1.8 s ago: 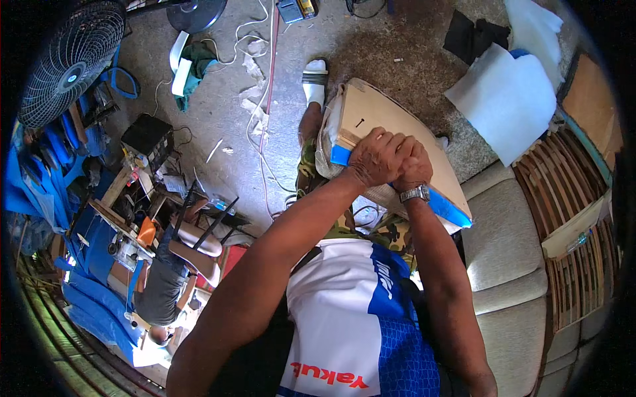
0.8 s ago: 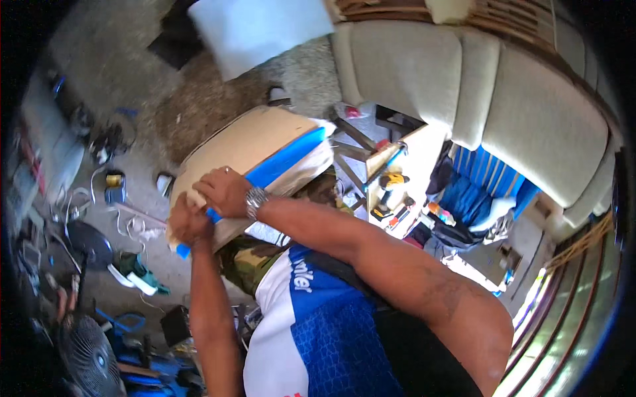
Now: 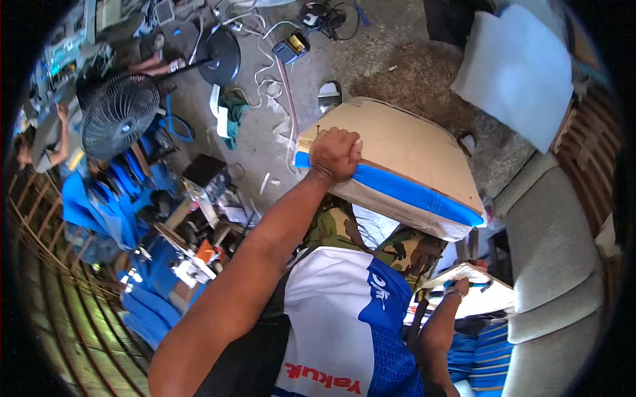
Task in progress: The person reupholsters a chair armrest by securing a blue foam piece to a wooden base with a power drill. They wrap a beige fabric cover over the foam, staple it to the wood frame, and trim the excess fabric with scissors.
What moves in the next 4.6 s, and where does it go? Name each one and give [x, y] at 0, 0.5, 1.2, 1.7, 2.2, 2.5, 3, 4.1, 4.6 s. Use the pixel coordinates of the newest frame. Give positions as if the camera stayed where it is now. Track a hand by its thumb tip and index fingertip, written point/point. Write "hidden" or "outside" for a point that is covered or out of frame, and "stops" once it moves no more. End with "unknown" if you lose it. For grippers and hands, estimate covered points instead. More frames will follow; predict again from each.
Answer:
wooden armrest with blue foam and beige fabric: [393, 164] [373, 167] [360, 155] [362, 161] [365, 159] [368, 158] [407, 173] [395, 157] [404, 149]
blue-handled hammer: [469, 285] [476, 154] [357, 148] [337, 183] [347, 190] [342, 191] [472, 285] hidden hidden
left hand: [358, 147]/[354, 143] [386, 147]/[379, 145] [384, 148]/[378, 149] [384, 153]/[377, 152] [382, 152]/[375, 150] [376, 150]/[370, 149] [346, 135]/[345, 129] [340, 134]/[334, 137] [366, 131]/[357, 132]
right hand: [475, 273]/[464, 271] [487, 166]/[498, 166] [393, 125]/[400, 117] [382, 152]/[387, 147] [383, 154]/[389, 142] [378, 172]/[392, 166] [456, 276]/[450, 280] [476, 192]/[477, 200] [493, 232]/[515, 232]

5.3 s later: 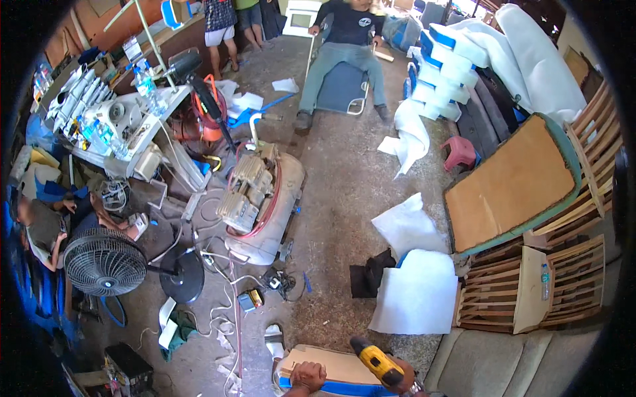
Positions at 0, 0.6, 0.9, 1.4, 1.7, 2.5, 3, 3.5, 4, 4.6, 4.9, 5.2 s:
wooden armrest with blue foam and beige fabric: [333, 372] [322, 381] stops
yellow cordless drill: [380, 363] [314, 335] [319, 332] [318, 332] [318, 332] [325, 333] [321, 331] [324, 332] [326, 334] [327, 334] [326, 334] [318, 330]
right hand: [376, 370]/[377, 361] [312, 332]/[323, 335] [314, 327]/[330, 331] [313, 325]/[326, 335] [314, 325]/[327, 335] [324, 338]/[332, 339] [320, 339]/[330, 340] [325, 344]/[332, 340] [327, 348]/[333, 344] [326, 348]/[334, 345] [327, 348]/[335, 345] [322, 339]/[330, 337]

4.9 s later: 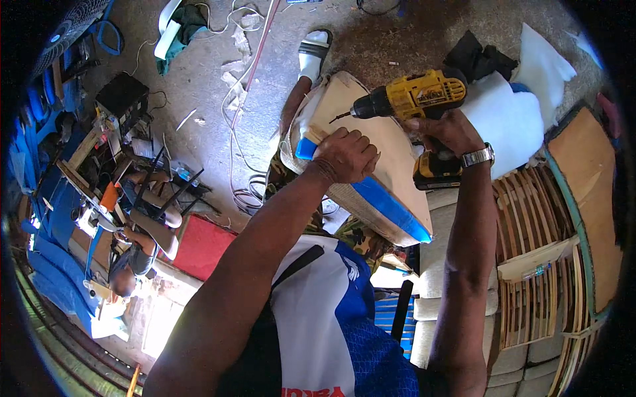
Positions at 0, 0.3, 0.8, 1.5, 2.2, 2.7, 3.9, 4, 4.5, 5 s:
yellow cordless drill: [422, 105] [416, 90] [420, 89] [417, 95] [411, 98] [405, 96] [392, 95] [389, 97] [376, 102] [373, 106]
left hand: [372, 158]/[366, 154] [372, 160]/[365, 157] [375, 168]/[369, 163] [378, 162]/[368, 162] [380, 163]/[369, 163] [379, 168]/[368, 166] [452, 78]/[442, 76] [452, 75]/[441, 74] [451, 79]/[447, 81] [443, 72]/[442, 78]
right hand: [407, 124]/[415, 123] [410, 106]/[413, 104] [409, 100]/[411, 112] [405, 117]/[419, 128] [402, 125]/[409, 125] [396, 125]/[404, 126] [383, 112]/[381, 103] [383, 112]/[386, 103] [382, 115]/[392, 108] [369, 129]/[381, 124]

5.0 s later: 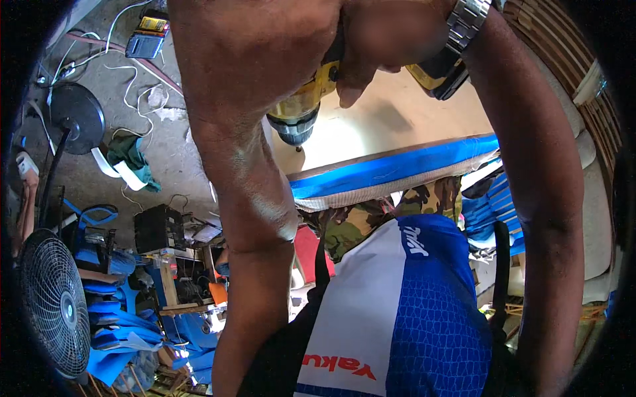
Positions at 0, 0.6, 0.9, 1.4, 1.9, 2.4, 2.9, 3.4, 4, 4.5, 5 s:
wooden armrest with blue foam and beige fabric: [383, 134] [383, 134] [431, 110] [419, 110] [410, 112] [417, 124] [395, 117] [443, 115] [480, 114] [429, 106] [413, 104]
yellow cordless drill: [316, 87] [386, 64] [592, 104] [494, 168] [460, 168] [468, 169] [476, 171] [487, 173] stops
left hand: outside outside [267, 153]/[256, 131] [281, 173]/[260, 160] [281, 195]/[255, 181] [284, 161]/[274, 145] [264, 141]/[244, 134] [461, 122]/[461, 95] [478, 119]/[487, 114] [488, 113]/[490, 101] [421, 153]/[413, 131]
right hand: [344, 118]/[352, 90] [362, 94]/[354, 52] [533, 84]/[520, 71] [472, 170]/[488, 165] [455, 168]/[464, 172] [335, 165]/[319, 137] [292, 135]/[296, 120] [493, 122]/[500, 103] [488, 126]/[488, 117] [482, 99]/[478, 93] [440, 146]/[445, 124]

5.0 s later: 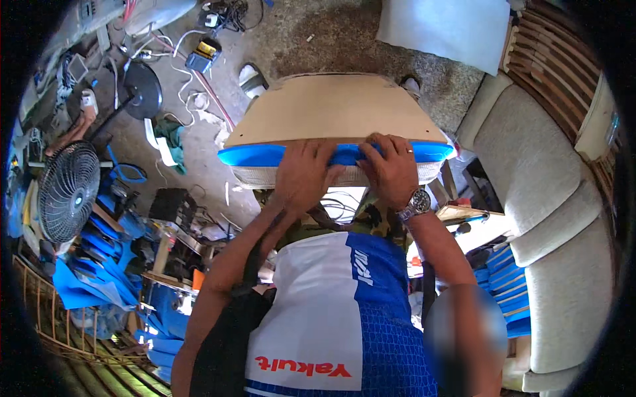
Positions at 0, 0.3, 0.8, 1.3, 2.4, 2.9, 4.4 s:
wooden armrest with blue foam and beige fabric: [336, 127] [332, 127] [332, 126] [321, 129] [316, 133] [307, 132] [355, 126]
left hand: [337, 168]/[331, 148] [337, 163]/[336, 154] [306, 163]/[304, 143] [307, 167]/[306, 160] [290, 181]/[286, 168] [249, 175]/[250, 166] [382, 154]/[390, 140]
right hand: [361, 166]/[363, 146] [362, 165]/[365, 157] [329, 163]/[329, 141] [330, 162]/[327, 152] [317, 179]/[313, 168] [285, 174]/[286, 162] [406, 154]/[407, 142]

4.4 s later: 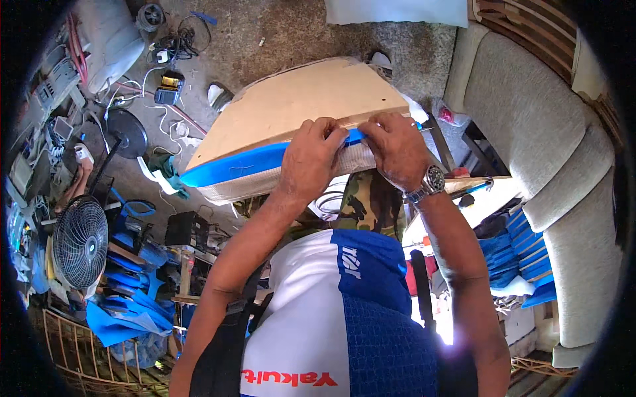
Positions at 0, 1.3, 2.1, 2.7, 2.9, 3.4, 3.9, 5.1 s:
wooden armrest with blue foam and beige fabric: [303, 127] [295, 129] [307, 124] [293, 123] [307, 129] [315, 124] [333, 116] [345, 102]
left hand: [340, 148]/[343, 131] [332, 133]/[329, 124] [387, 112]/[380, 103] [397, 82]/[391, 74] [337, 139]/[338, 132] [366, 152]/[371, 147] [367, 129]/[370, 120] [369, 108]/[379, 99]
right hand: [368, 140]/[365, 127] [365, 123]/[360, 112] [408, 113]/[410, 105] [410, 85]/[398, 72] [419, 122]/[425, 111] [401, 140]/[402, 124] [399, 136]/[402, 122] [405, 100]/[407, 92]

